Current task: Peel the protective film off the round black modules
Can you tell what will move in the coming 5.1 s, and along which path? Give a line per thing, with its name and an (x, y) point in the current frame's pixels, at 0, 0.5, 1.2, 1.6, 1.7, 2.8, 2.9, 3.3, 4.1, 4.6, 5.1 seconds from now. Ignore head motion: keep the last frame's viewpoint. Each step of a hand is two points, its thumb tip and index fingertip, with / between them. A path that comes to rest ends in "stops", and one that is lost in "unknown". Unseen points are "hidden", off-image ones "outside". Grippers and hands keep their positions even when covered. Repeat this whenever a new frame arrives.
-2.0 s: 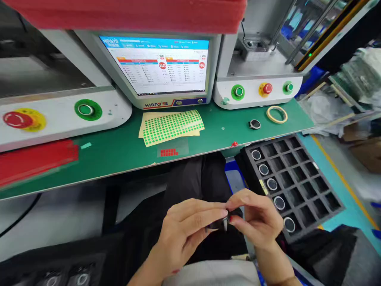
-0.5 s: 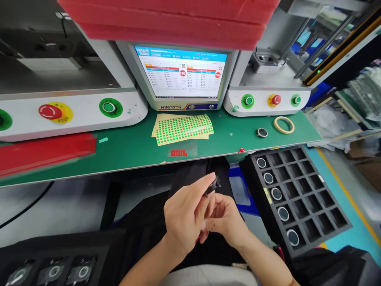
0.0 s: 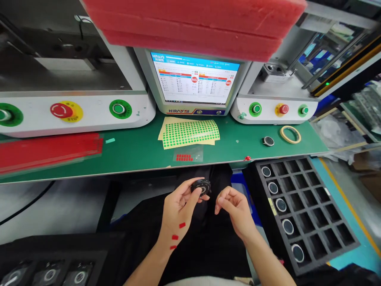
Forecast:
round black watch module: (201, 188) (199, 187) (143, 151) stops
round black watch module: (268, 141) (268, 141) (269, 140) (248, 157) (233, 183) (225, 231) (226, 232) (227, 232) (223, 232) (195, 193) (208, 190)
left hand: (201, 187)/(203, 180) (199, 184)/(202, 180) (144, 147)/(139, 145) (195, 174)/(199, 176) (216, 191)/(229, 195) (215, 236)/(229, 229) (215, 238)/(230, 230) (219, 237)/(231, 226) (213, 236)/(228, 227) (197, 200)/(200, 192) (202, 198)/(208, 187)
right hand: (218, 198)/(221, 202) (219, 189)/(222, 194) (263, 138)/(272, 133) (243, 160)/(248, 149) (232, 190)/(235, 168) (238, 230)/(239, 233) (238, 231)/(239, 236) (240, 233)/(242, 231) (239, 230)/(244, 220) (231, 230)/(227, 234) (189, 246)/(190, 252)

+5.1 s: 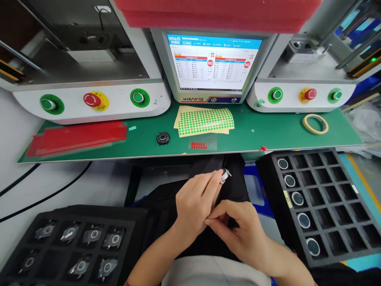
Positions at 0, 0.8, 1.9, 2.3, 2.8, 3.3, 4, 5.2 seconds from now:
round black watch module: (163, 138) (156, 132) outside outside hidden hidden hidden hidden
round black watch module: (224, 176) (142, 145) outside outside hidden hidden hidden hidden
clear protective film: hidden hidden hidden hidden hidden hidden (132, 201) (158, 152)
left hand: (218, 182)/(224, 172) (136, 145)/(138, 143) outside outside (162, 239)/(169, 233) (79, 243)/(80, 254) (118, 204)/(119, 207) (141, 144)/(136, 139)
right hand: (207, 222)/(207, 227) (159, 140)/(153, 128) (279, 6)/outside outside (200, 185)/(193, 183) (192, 185)/(187, 183) (162, 203)/(160, 185) (171, 173)/(172, 177)

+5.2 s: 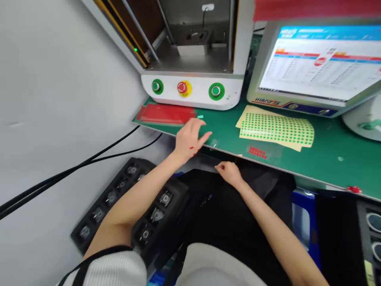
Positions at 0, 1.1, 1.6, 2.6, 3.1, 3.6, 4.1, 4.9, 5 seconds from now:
round black watch module: hidden hidden hidden hidden hidden (149, 187) (238, 207) (261, 188) (263, 188)
clear protective film: hidden hidden (204, 176) (220, 157) (227, 148) stops
left hand: (208, 134)/(204, 128) (163, 199)/(157, 205) (204, 175)/(200, 177) (233, 145)/(230, 142) (153, 184)/(150, 188) (156, 187)/(153, 189) (244, 211)/(246, 201) (263, 196)/(261, 174) (262, 194)/(261, 173)
right hand: (216, 167)/(215, 170) (210, 181)/(208, 180) (202, 181)/(199, 186) (226, 156)/(226, 163) (225, 171)/(226, 171) (223, 173)/(220, 175) (242, 213)/(241, 204) (255, 237)/(259, 236) (247, 232)/(252, 238)

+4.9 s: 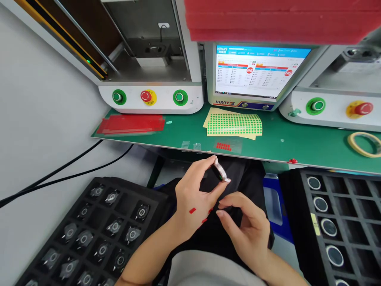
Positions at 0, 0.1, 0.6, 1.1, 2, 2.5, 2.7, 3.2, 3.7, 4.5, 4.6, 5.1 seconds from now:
round black watch module: (220, 170) (221, 169) (222, 168) (232, 188) (244, 194) (240, 191) (226, 176) (228, 194) (233, 195) (242, 200) (243, 201) (240, 208)
small red sticker: hidden hidden hidden (243, 210) (243, 210) (237, 203) (220, 174) (227, 188) (235, 204) stops
left hand: (224, 177)/(218, 158) (223, 176)/(216, 157) (222, 175)/(220, 158) (234, 208)/(233, 173) (242, 219)/(251, 187) (237, 218)/(241, 178) (222, 185)/(236, 174) (227, 197)/(237, 203) (235, 207)/(244, 203) (236, 221)/(252, 200) (238, 223)/(253, 200) (231, 203)/(250, 223)
right hand: (219, 212)/(220, 209) (213, 210)/(217, 213) (209, 210)/(213, 208) (240, 213)/(243, 217) (243, 211)/(245, 216) (240, 205)/(245, 207) (265, 192)/(261, 197) (245, 204)/(246, 200) (239, 206)/(230, 187) (242, 214)/(232, 203) (242, 215)/(234, 204) (230, 245)/(249, 199)

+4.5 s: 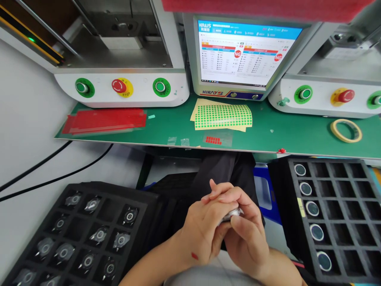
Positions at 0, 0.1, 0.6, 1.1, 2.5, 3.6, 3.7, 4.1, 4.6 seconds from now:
round black watch module: (232, 214) (232, 216) (228, 223) (233, 230) (260, 134) stops
small red sticker: hidden hidden hidden hidden hidden (224, 205) (232, 205) (229, 197) hidden
left hand: (228, 222)/(244, 199) (230, 226)/(245, 200) (221, 207)/(242, 226) (226, 206)/(237, 226) (207, 146)/(207, 184) (182, 148)/(193, 171) (143, 148)/(156, 171) (65, 229)/(69, 235) (132, 220)/(126, 218)
right hand: (233, 218)/(223, 207) (234, 219)/(225, 208) (223, 251)/(240, 201) (227, 269)/(246, 211) (252, 139)/(255, 134) (220, 208)/(222, 210) (230, 206)/(232, 207) (229, 200)/(231, 197) (226, 198)/(229, 196)

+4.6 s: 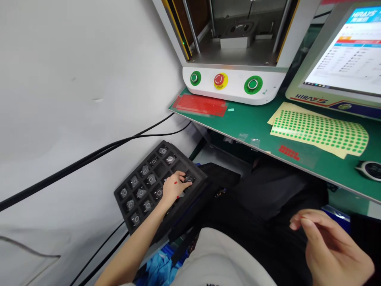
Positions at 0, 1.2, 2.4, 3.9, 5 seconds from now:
round black watch module: (188, 180) (304, 222) (314, 233) (338, 237) (339, 253)
small red sticker: hidden (329, 222) hidden hidden (318, 227)
left hand: (189, 183)/(186, 179) (295, 249)/(317, 206) (298, 247)/(337, 224) (320, 242)/(335, 231) (316, 219)/(334, 260)
right hand: (299, 219)/(304, 220) (320, 234)/(323, 224) (316, 241)/(324, 244) (325, 238)/(325, 223) (310, 272)/(375, 254)

